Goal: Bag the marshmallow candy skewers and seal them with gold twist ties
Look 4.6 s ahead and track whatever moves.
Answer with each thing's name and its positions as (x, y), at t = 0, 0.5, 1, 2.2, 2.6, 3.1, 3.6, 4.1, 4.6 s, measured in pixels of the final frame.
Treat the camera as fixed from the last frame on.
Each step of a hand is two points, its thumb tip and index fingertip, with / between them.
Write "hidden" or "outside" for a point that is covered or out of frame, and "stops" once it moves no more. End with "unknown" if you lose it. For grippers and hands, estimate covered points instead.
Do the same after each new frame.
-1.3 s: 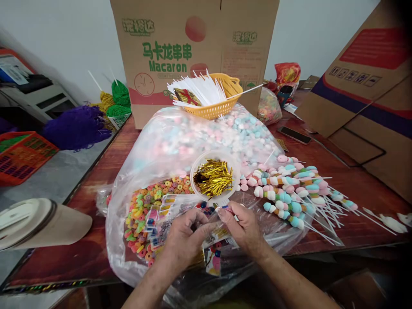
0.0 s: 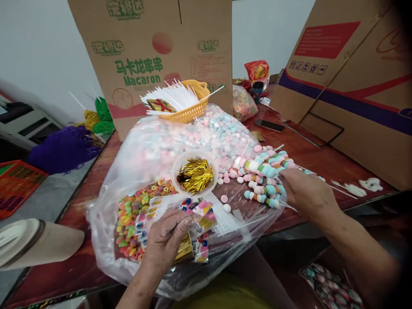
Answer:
pastel marshmallow skewer with green rings: (256, 167) (238, 207) (237, 227) (225, 223) (222, 222) (226, 238) (225, 235) (219, 246) (216, 253)
clear candy sleeve with colorful print: (200, 218) (195, 217) (206, 232) (207, 224) (208, 228) (211, 240) (209, 238) (202, 249) (202, 254)
left hand: (187, 220)/(193, 222) (180, 223)/(188, 220) (194, 228)/(202, 225) (211, 232)/(209, 226) (224, 251)/(214, 235) (229, 275)/(219, 251) (220, 264)/(220, 209) (209, 282)/(207, 266) (214, 286)/(205, 267)
right hand: (280, 178)/(276, 181) (282, 213)/(264, 210) (279, 220)/(262, 222) (259, 227)/(260, 234) (256, 220)/(248, 222) (258, 235)/(254, 238) (259, 236)/(253, 240) (255, 242)/(247, 241) (252, 258)/(243, 253)

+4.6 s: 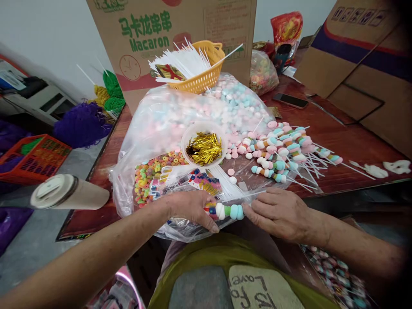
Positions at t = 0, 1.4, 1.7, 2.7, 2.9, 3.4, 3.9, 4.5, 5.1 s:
pastel marshmallow skewer with green rings: (221, 211) (231, 199) (235, 193) (231, 194) (231, 197) (235, 199) (231, 192) (236, 196) (231, 197)
clear candy sleeve with colorful print: (209, 210) (218, 197) (219, 194) (226, 194) (225, 196) (232, 199) (219, 190) (229, 197) (225, 198)
left hand: (218, 233)/(211, 220) (210, 194)/(209, 192) (225, 207)/(219, 201) (232, 209)/(226, 198) (232, 208)/(227, 197) (241, 208)/(233, 201) (219, 197)/(218, 193) (239, 212)/(231, 199) (225, 210)/(224, 195)
right hand: (255, 215)/(246, 211) (266, 199)/(256, 202) (270, 193)/(261, 194) (263, 194)/(263, 200) (266, 196)/(260, 201) (259, 202)/(254, 205) (267, 200)/(261, 204) (273, 194)/(266, 200) (258, 195)/(263, 204)

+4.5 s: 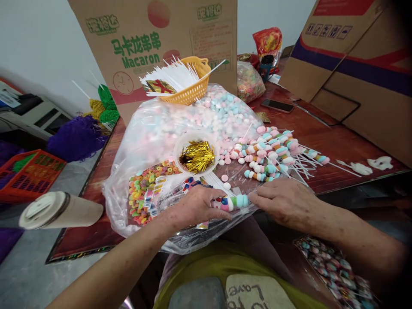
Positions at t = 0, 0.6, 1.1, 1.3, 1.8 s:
pastel marshmallow skewer with green rings: (228, 203) (223, 205) (215, 205) (216, 206) (214, 197)
clear candy sleeve with colorful print: (221, 204) (218, 205) (215, 207) (214, 208) (207, 197)
left hand: (231, 219)/(223, 206) (218, 218)/(217, 203) unknown
right hand: (262, 199)/(257, 205) (248, 201)/(254, 210) (247, 198)/(243, 202) (249, 197)/(252, 206) (261, 199)/(261, 207)

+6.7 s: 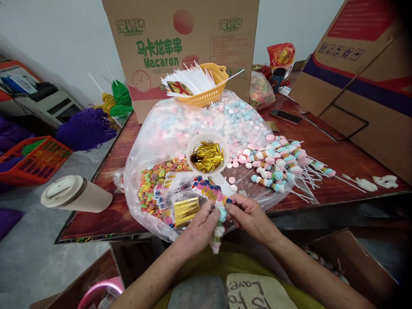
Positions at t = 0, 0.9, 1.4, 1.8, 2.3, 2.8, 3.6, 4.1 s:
pastel marshmallow skewer with green rings: (219, 228) (192, 236) (183, 193) (178, 188) (194, 214) (200, 225) (203, 224) (205, 213)
clear candy sleeve with colorful print: (219, 225) (192, 236) (185, 190) (179, 185) (194, 212) (201, 224) (203, 222) (205, 210)
gold twist tie: hidden hidden hidden hidden (202, 188) (209, 196) (209, 192) (210, 186)
left hand: (221, 206)/(222, 209) (215, 219)/(213, 229) (189, 194)/(193, 196) (185, 182)/(189, 188) (204, 190)/(208, 198) unknown
right hand: (223, 205)/(226, 213) (219, 215)/(209, 211) (212, 169)/(212, 177) (214, 156)/(215, 162) (207, 190)/(197, 172) (212, 203)/(215, 212) (214, 195)/(209, 202) (216, 191)/(214, 201)

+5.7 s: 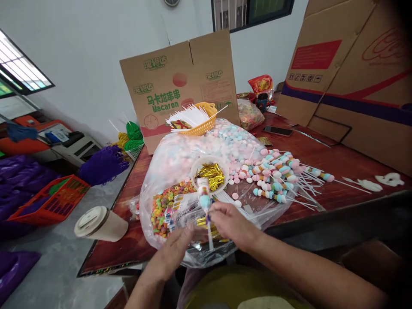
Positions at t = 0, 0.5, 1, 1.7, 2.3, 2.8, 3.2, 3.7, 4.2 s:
pastel marshmallow skewer with green rings: (204, 195) (247, 216) hidden hidden hidden hidden hidden hidden hidden
clear candy sleeve with colorful print: (204, 197) (246, 212) hidden hidden hidden hidden hidden hidden hidden
clear candy sleeve with colorful print: hidden hidden (199, 200) (232, 216) (222, 196) (222, 203) (232, 216) (231, 211) (227, 211)
pastel marshmallow skewer with orange rings: hidden hidden hidden hidden hidden (255, 194) (257, 213) (259, 197) (261, 212)
left hand: (189, 220)/(209, 239) (252, 243)/(241, 244) (201, 194)/(202, 197) (235, 219)/(231, 228) (217, 205)/(222, 203) (215, 209)/(223, 206) (230, 220)/(230, 209) (234, 219)/(220, 224) (228, 217)/(222, 222)
right hand: (208, 219)/(216, 224) (240, 222)/(239, 221) (319, 230)/(319, 224) (239, 214)/(241, 218) (276, 162)/(273, 166) (295, 198)/(277, 195) (297, 208)/(279, 207) (295, 212)/(282, 208) (307, 221)/(290, 215)

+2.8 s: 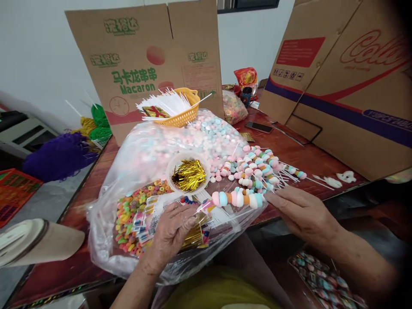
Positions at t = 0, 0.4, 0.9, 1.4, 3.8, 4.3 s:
clear candy sleeve with colorful print: (201, 210) (211, 226) (211, 219) (206, 221) (216, 241) (216, 235)
pastel marshmallow skewer with orange rings: (238, 199) (239, 220) (241, 201) (243, 219) (227, 233) (222, 235)
left hand: (193, 219)/(202, 214) (209, 233)/(210, 218) (214, 229)/(197, 235) (207, 230)/(200, 233) (229, 283)/(218, 254) (230, 254)/(219, 231)
right hand: (280, 204)/(261, 201) (281, 215)/(262, 213) (278, 218)/(265, 214) (290, 229)/(273, 223) (260, 222)/(249, 219) (253, 235)/(242, 235)

